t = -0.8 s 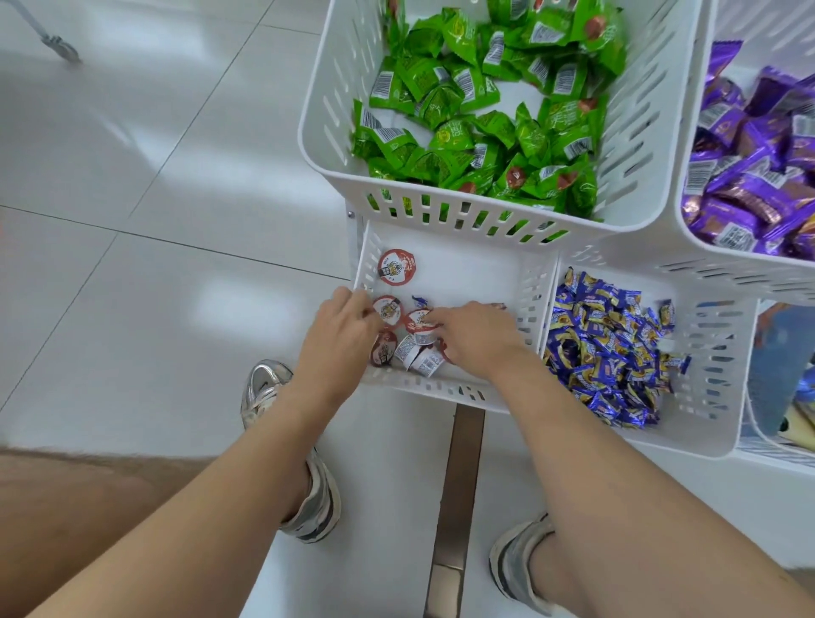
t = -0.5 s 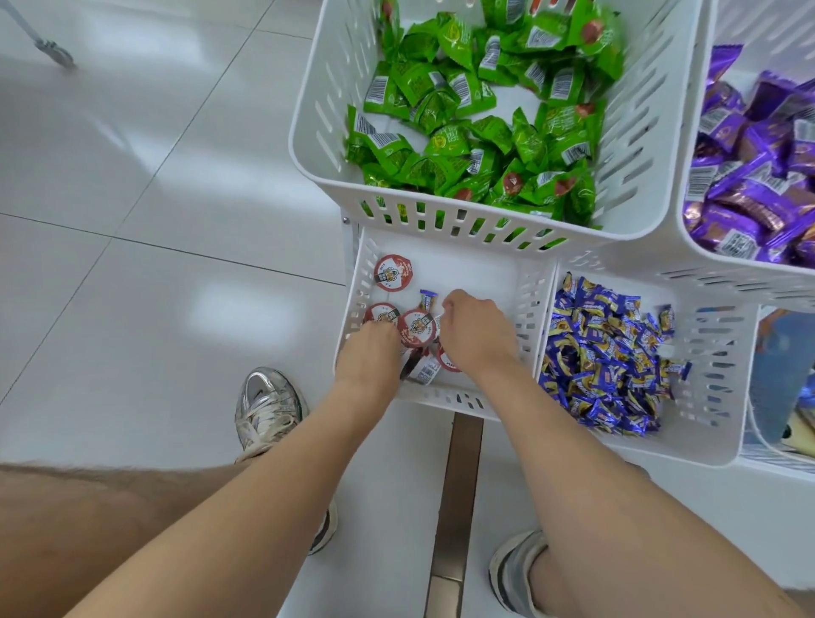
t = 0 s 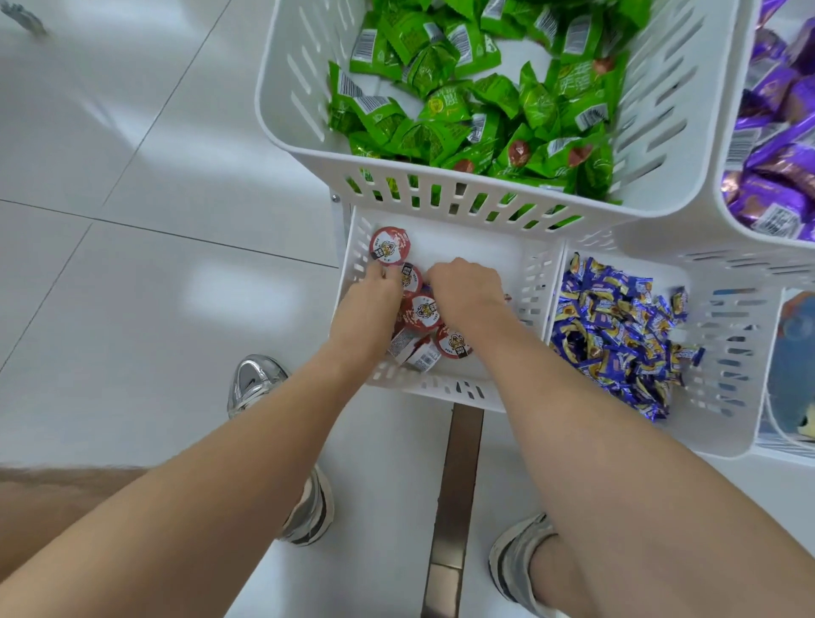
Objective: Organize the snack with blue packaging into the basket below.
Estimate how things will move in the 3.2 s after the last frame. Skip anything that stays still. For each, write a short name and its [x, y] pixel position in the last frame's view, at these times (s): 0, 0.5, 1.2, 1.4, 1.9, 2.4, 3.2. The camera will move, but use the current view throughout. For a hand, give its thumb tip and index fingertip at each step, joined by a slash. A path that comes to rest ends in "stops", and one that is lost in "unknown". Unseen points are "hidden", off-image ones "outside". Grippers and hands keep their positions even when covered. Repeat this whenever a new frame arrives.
small blue-wrapped candy: [437, 288] [455, 287] [475, 304] [462, 306] hidden hidden hidden
small white snack cup with red lid: hidden hidden [369, 320] [370, 326] [370, 341] [370, 341] hidden
left hand: [378, 309]/[386, 282] [379, 350]/[397, 346] [404, 360]/[400, 336] [400, 339]/[404, 323] [552, 342]/[550, 323] [546, 359]/[565, 302] [436, 332]/[450, 287]
right hand: [449, 285]/[437, 282] [454, 281]/[456, 284] [462, 296]/[468, 306] [478, 288]/[478, 313] [547, 289]/[535, 305] [554, 348]/[570, 302] [570, 335]/[571, 304]

